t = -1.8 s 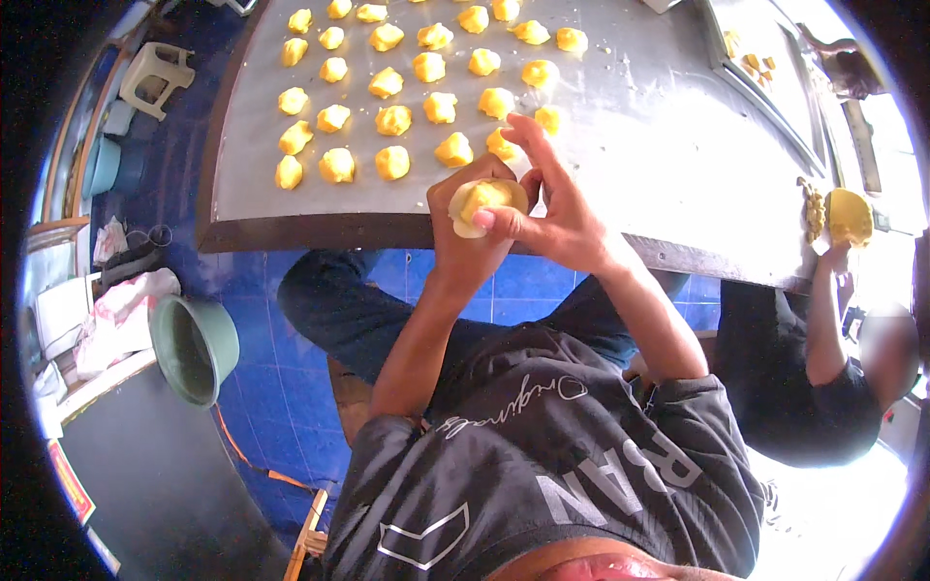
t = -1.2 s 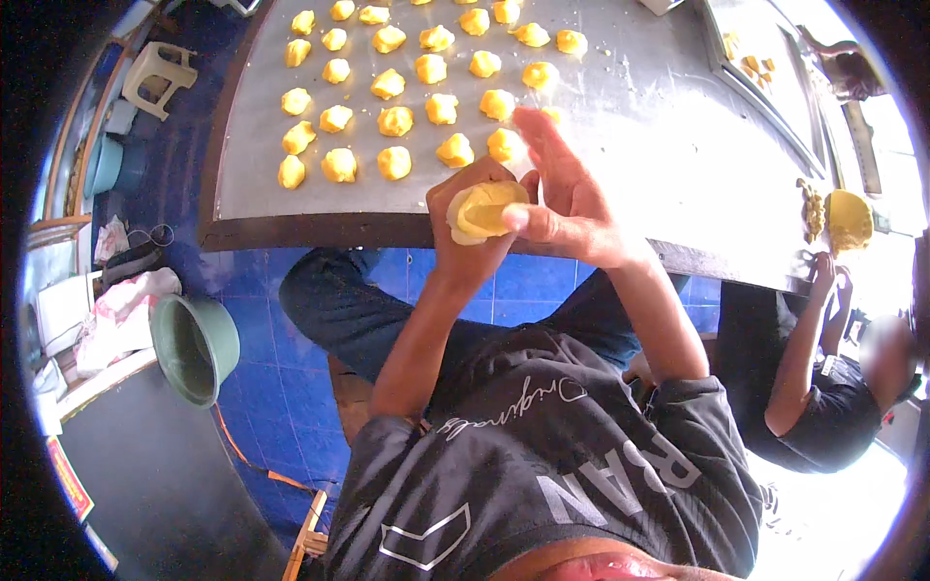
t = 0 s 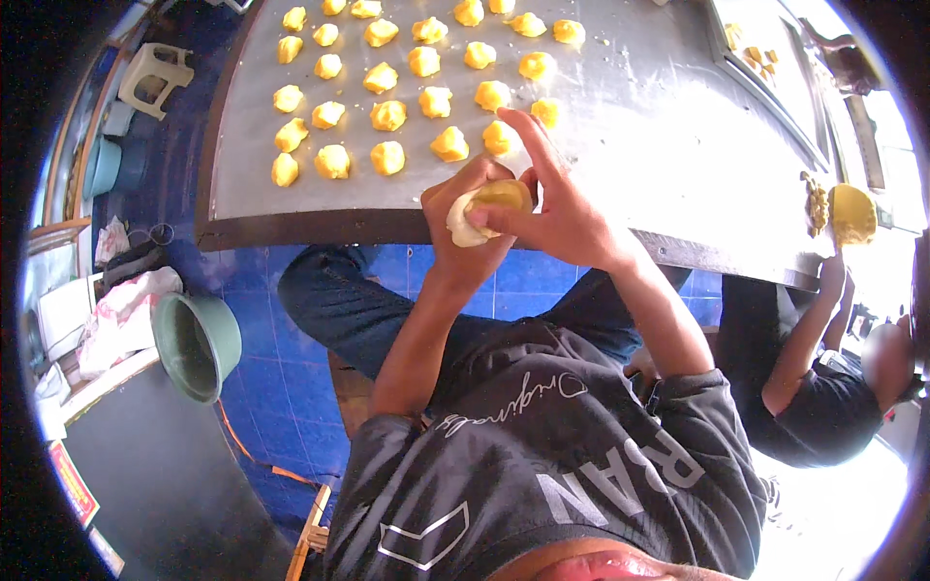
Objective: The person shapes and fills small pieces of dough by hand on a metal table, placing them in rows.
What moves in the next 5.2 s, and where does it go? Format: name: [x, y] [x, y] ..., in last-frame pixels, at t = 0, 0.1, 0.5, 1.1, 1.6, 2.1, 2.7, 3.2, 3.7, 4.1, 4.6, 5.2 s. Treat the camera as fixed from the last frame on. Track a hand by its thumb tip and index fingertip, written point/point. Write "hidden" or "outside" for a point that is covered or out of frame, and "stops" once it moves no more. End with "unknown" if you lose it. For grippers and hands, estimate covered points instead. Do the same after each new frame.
pale dough piece with yellow filling: [485, 211] [486, 209] [471, 220] [466, 212] [473, 214] [462, 204] [482, 217] [478, 221] [491, 231] [486, 229] [492, 226] [502, 234]
left hand: [533, 195]/[509, 193] [534, 192]/[508, 190] [532, 195]/[497, 196] [520, 176]/[490, 192] [529, 183]/[499, 196] [527, 181]/[496, 191] [536, 225]/[516, 217] [541, 235]/[515, 224] [540, 241]/[526, 223] [543, 245]/[537, 211] [543, 230]/[522, 214] [551, 220]/[518, 161]
right hand: [480, 215]/[501, 110] [480, 213]/[501, 106] [497, 212]/[516, 117] [493, 260]/[518, 125] [476, 237]/[500, 113] [519, 243]/[534, 100] [490, 234]/[482, 101] [516, 234]/[516, 100] [510, 257]/[485, 129] [514, 247]/[482, 220] [528, 315]/[505, 228] [521, 246]/[527, 205]

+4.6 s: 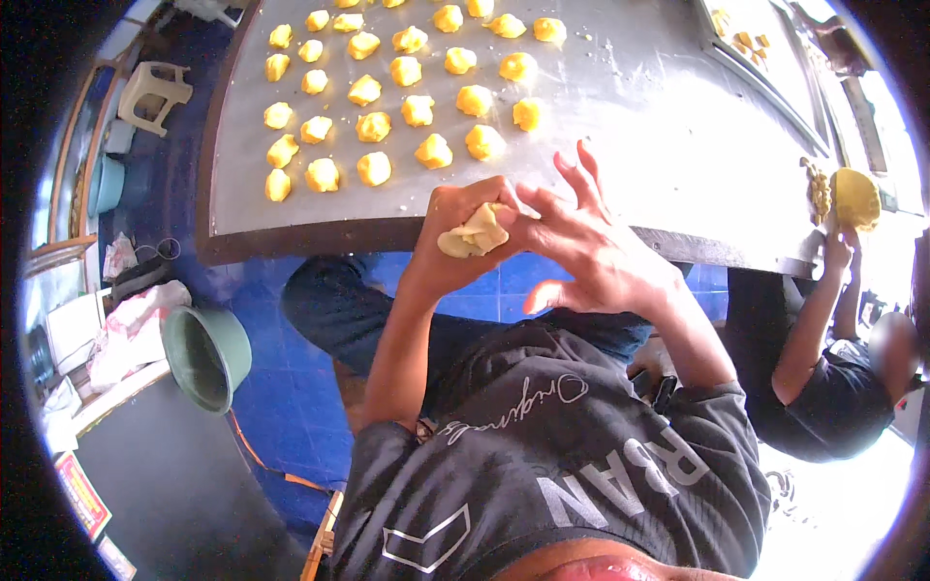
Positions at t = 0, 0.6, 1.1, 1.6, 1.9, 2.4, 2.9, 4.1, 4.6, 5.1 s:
pale dough piece with yellow filling: [477, 231] [486, 238] [478, 236] [489, 229] [515, 209] [621, 165] [596, 164] hidden [576, 150] [582, 159]
left hand: [530, 232]/[507, 217] [537, 222]/[500, 164] [527, 210]/[479, 141] [539, 212]/[491, 142] [573, 172]/[532, 117] [677, 167]/[633, 97] [635, 159]/[609, 115] [590, 141]/[577, 114] [617, 155]/[564, 148] [609, 158]/[578, 157]
right hand: [516, 317]/[489, 232] [505, 249]/[509, 208] [483, 297]/[484, 236] [480, 290]/[497, 211] [503, 266]/[520, 193] [595, 227]/[608, 151] [587, 223]/[587, 155] [556, 166]/[576, 126] [576, 173]/[601, 97] [607, 182]/[595, 101]

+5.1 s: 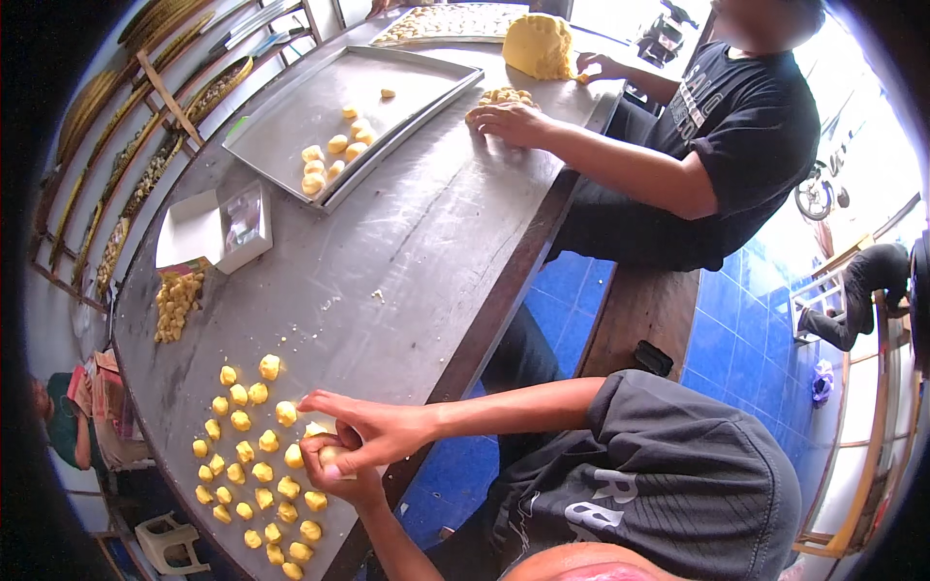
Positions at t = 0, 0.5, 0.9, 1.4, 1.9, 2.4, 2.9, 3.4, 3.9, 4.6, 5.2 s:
pale dough piece with yellow filling: [333, 458] [336, 460] [338, 458] [345, 457] [332, 397] [350, 362] [354, 369] [354, 367] [355, 364] [350, 370] [351, 382]
left hand: [345, 428]/[338, 448] [344, 430]/[338, 447] [347, 429]/[341, 446] [357, 425]/[345, 442] [364, 385]/[333, 391] [366, 361]/[339, 356] [369, 378]/[359, 353] [362, 374]/[350, 351] [362, 370]/[352, 348] [360, 379]/[352, 355] [356, 379]/[353, 364]
right hand: [335, 477]/[305, 416] [346, 492]/[302, 420] [339, 477]/[302, 417] [336, 458]/[304, 405] [352, 373]/[338, 329] [385, 328]/[380, 296] [386, 330]/[379, 300] [384, 333]/[378, 311] stops

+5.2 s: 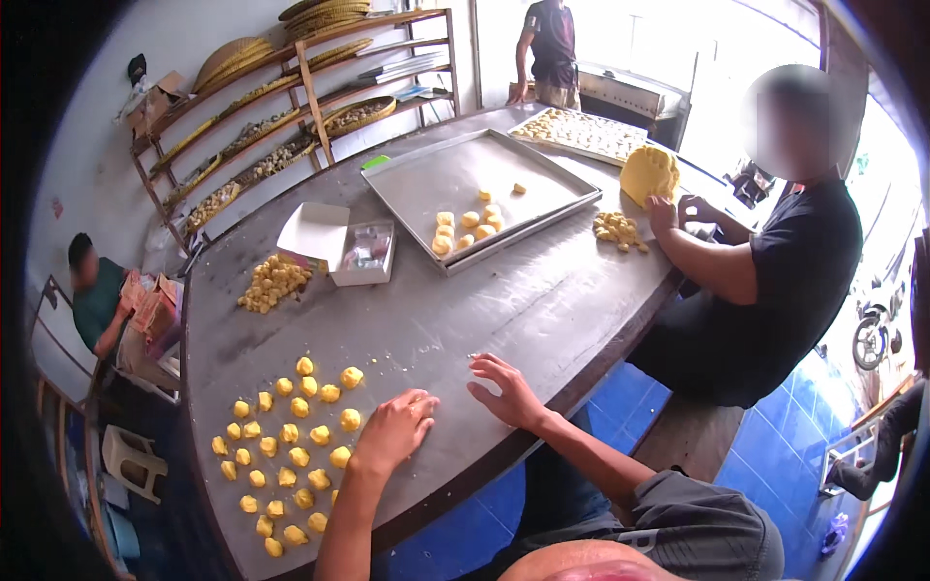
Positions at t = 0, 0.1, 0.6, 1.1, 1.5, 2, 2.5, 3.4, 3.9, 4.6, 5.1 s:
pale dough piece with yellow filling: [421, 415] [416, 410] [418, 395] [415, 399] [411, 396] [411, 396] [411, 396] [411, 396] [414, 395] [419, 393] [425, 393]
left hand: [428, 414]/[431, 401] [422, 414]/[424, 399] [424, 397]/[424, 383] [414, 406]/[421, 393] [373, 411]/[359, 367] [297, 519]/[280, 510] [290, 530]/[274, 523] [292, 528]/[271, 520] [306, 530]/[281, 520] [312, 531]/[284, 521] [314, 532]/[284, 521]
right hand: [468, 386]/[469, 367] [467, 385]/[467, 366] [470, 384]/[470, 366] [471, 382]/[473, 364] [457, 376]/[458, 355] [360, 388]/[359, 343] [359, 375]/[362, 337] [389, 394]/[374, 351] [415, 415]/[386, 370] [421, 418]/[395, 374] [426, 415]/[403, 372]

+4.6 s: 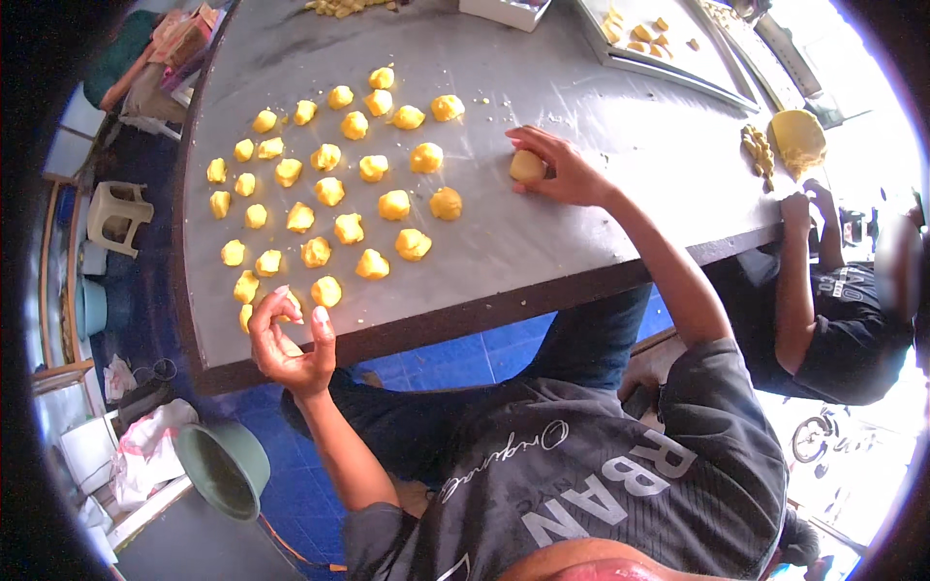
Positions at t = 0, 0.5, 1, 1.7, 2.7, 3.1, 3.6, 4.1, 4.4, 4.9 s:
pale dough piece with yellow filling: [526, 167] [535, 171] [533, 174] [543, 180] [547, 185] [546, 182] [549, 185] [556, 189] stops
right hand: [516, 197]/[507, 132] [522, 197]/[522, 133] [521, 196]/[522, 138] [536, 203]/[519, 136] [537, 199]/[526, 146] [535, 188]/[544, 126] [541, 194]/[539, 142] [554, 208]/[565, 139] [529, 208]/[547, 150] [544, 207]/[556, 133]

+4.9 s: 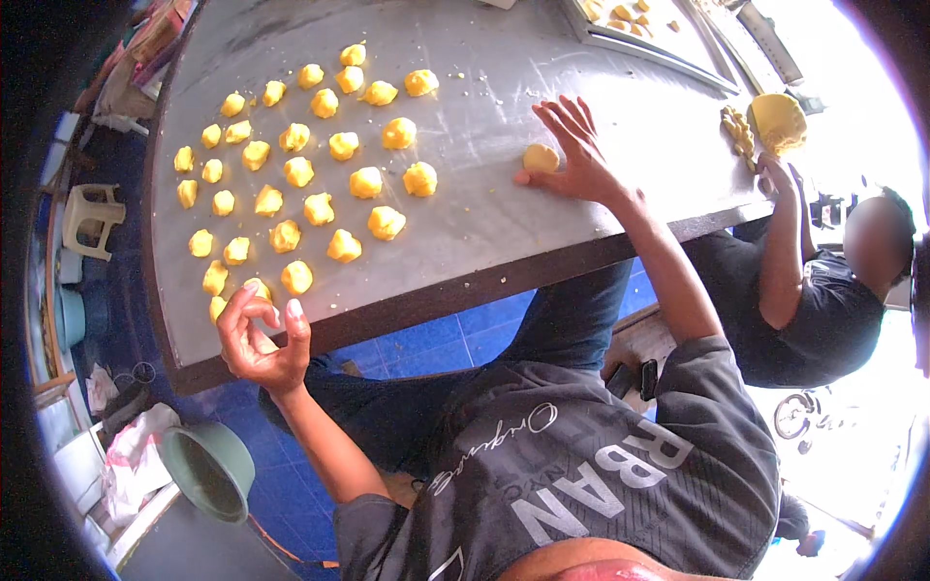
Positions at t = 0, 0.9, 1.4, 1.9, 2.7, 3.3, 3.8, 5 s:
pale dough piece with yellow filling: [541, 160] [538, 157] [534, 156] [537, 164] [537, 164] [536, 160] [519, 167] [542, 164]
left hand: [292, 304]/[250, 285] [292, 303]/[250, 284] [290, 304]/[250, 284] [292, 310]/[266, 290] [274, 320]/[253, 291] [282, 315]/[254, 293] [287, 316]/[264, 296] [291, 321]/[269, 297]
right hand: [521, 182]/[534, 108] [551, 179]/[596, 105] [511, 169]/[529, 112] [506, 111]/[529, 62] [495, 111]/[514, 76] [515, 170]/[530, 122] [518, 187]/[512, 164] [535, 179]/[524, 146]

